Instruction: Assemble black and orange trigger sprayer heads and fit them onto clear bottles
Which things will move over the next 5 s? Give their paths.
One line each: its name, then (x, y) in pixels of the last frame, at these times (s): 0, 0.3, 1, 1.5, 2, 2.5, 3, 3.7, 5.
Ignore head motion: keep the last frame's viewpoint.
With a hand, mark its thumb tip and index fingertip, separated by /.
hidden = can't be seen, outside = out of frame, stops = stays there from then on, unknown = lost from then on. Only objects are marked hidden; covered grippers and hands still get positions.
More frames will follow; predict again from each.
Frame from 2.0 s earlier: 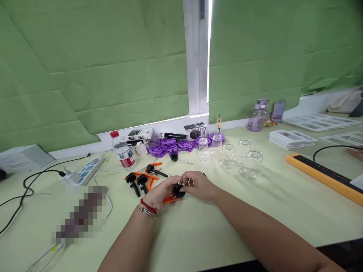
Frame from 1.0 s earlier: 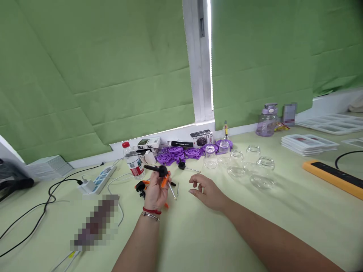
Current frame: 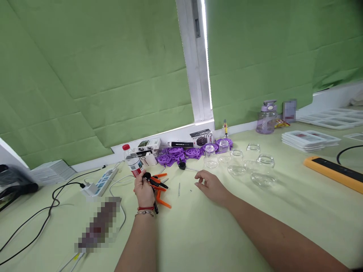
assembled black and orange sprayer head: (147, 178) (146, 181) (147, 181) hidden hidden hidden hidden (146, 188) (146, 188)
black sprayer body with tube: (182, 165) (182, 165) (182, 165) (182, 165) (178, 166) (158, 176) (147, 175) (170, 179) (164, 183)
orange trigger lever: (163, 202) (163, 202) (163, 202) (163, 202) (163, 202) (163, 202) (164, 206) (197, 169) (171, 178)
left hand: (146, 178)/(146, 171) (147, 183)/(147, 176) (147, 186)/(146, 178) (150, 181)/(152, 172) (163, 177)/(161, 170) (164, 173)/(162, 173) (153, 174)/(146, 173) (175, 180)/(173, 174) (160, 176)/(164, 174)
right hand: (197, 183)/(197, 181) (198, 182)/(197, 180) (207, 177)/(204, 175) (204, 175)/(197, 175) (201, 171)/(198, 175) (185, 174)/(179, 173) (179, 209)/(173, 208) (203, 177)/(202, 178) (190, 197)/(182, 198)

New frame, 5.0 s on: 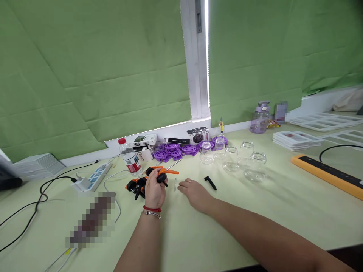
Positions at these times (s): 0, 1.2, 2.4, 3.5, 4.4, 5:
black sprayer body with tube: (161, 178) (188, 188) (177, 180) (171, 177) stops
orange trigger lever: (169, 172) (198, 184) (185, 174) (176, 168) stops
black L-shaped lever: (210, 182) hidden hidden (193, 185) (190, 183) (189, 187)
thin metal pin: (175, 184) (190, 177) hidden hidden hidden hidden
left hand: (157, 171)/(161, 169) (185, 179)/(192, 177) (173, 174)/(179, 171) (168, 175)/(171, 172) stops
right hand: (185, 192)/(178, 192) (197, 169)/(196, 171) (200, 171)/(195, 170) (194, 186)/(193, 188) (193, 188)/(190, 186) (191, 192)/(190, 187)

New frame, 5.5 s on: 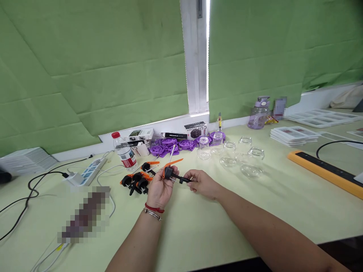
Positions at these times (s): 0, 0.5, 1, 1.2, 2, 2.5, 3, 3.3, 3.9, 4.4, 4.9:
black sprayer body with tube: (168, 173) (169, 174) (167, 174) (167, 174) (166, 174) (169, 167) (170, 166) (170, 167) (171, 166) (171, 168) (169, 169)
orange trigger lever: (174, 162) (174, 163) (173, 165) (174, 166) (174, 167) (176, 164) (177, 165) (177, 165) (178, 166) (176, 170) (168, 164)
black L-shaped lever: (185, 180) (185, 180) (182, 184) (181, 185) (180, 187) (181, 180) stops
left hand: (165, 169)/(170, 167) (165, 171)/(167, 168) (163, 171)/(166, 168) (163, 170)/(166, 168) (162, 171)/(162, 168) (165, 168)/(167, 166) (172, 171)/(168, 163) (174, 172)/(169, 164) (175, 172)/(170, 163) stops
right hand: (188, 185)/(185, 181) (187, 185)/(185, 182) (184, 191)/(183, 186) (182, 193)/(183, 188) (180, 195)/(181, 189) (182, 186)/(181, 184) (182, 186)/(182, 185) (182, 186)/(182, 184) (183, 185)/(182, 185) (182, 184)/(183, 188) (182, 180)/(186, 187)

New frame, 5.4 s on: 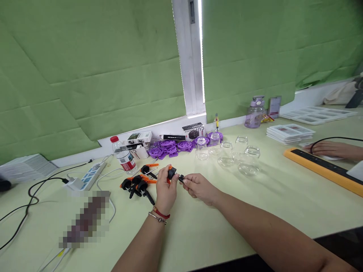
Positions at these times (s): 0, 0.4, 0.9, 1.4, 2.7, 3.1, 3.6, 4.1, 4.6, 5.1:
black sprayer body with tube: (171, 173) (173, 173) (175, 173) (177, 176) (179, 191) (179, 192) (181, 193) stops
orange trigger lever: (169, 171) (172, 168) (173, 169) hidden (170, 201) (170, 202) stops
black L-shaped lever: (182, 178) (184, 177) (184, 181) (185, 184) (173, 182) (174, 183) (178, 186) hidden hidden hidden
left hand: (177, 174)/(173, 165) (193, 189)/(174, 168) (197, 192)/(174, 167) (194, 196)/(178, 167) (172, 173)/(184, 190) (174, 173)/(185, 192) (179, 176)/(186, 188) (182, 178)/(186, 188) (185, 179)/(186, 191) (185, 180)/(186, 192)
right hand: (182, 180)/(187, 187) (184, 178)/(186, 184) (181, 183)/(187, 190) (181, 185)/(187, 192) (186, 182)/(185, 185) (186, 175)/(186, 175) (185, 182)/(184, 182) (183, 188)/(183, 188) (184, 190)/(185, 188) (184, 191)/(184, 188)

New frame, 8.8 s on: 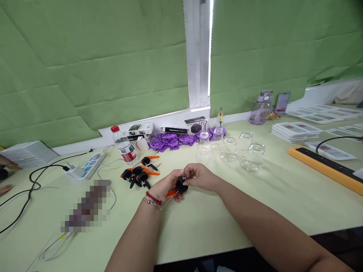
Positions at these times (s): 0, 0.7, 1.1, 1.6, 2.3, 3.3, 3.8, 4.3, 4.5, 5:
black sprayer body with tube: (182, 185) (182, 185) (182, 186) (182, 185) (184, 185) (172, 163) (169, 166) stops
orange trigger lever: (172, 194) (172, 194) (172, 194) (172, 194) (174, 194) (176, 157) (172, 159) (169, 161) stops
black L-shaped lever: hidden hidden hidden hidden (177, 173) (189, 166) (186, 166) (179, 167) stops
left hand: (181, 169)/(186, 184) (181, 170)/(186, 183) (181, 169)/(186, 183) (181, 170)/(186, 183) (171, 163)/(189, 181) (177, 166)/(172, 156) (175, 169)/(171, 161) (172, 167)/(167, 161) (172, 168)/(166, 161) (174, 173)/(163, 160)
right hand: (185, 185)/(188, 179) (184, 185)/(187, 179) (183, 184)/(188, 179) (183, 184)/(187, 179) (184, 178)/(182, 176) (189, 168)/(183, 163) (190, 168)/(184, 165) (184, 176)/(182, 164) (181, 178)/(182, 163) (181, 178)/(185, 161)

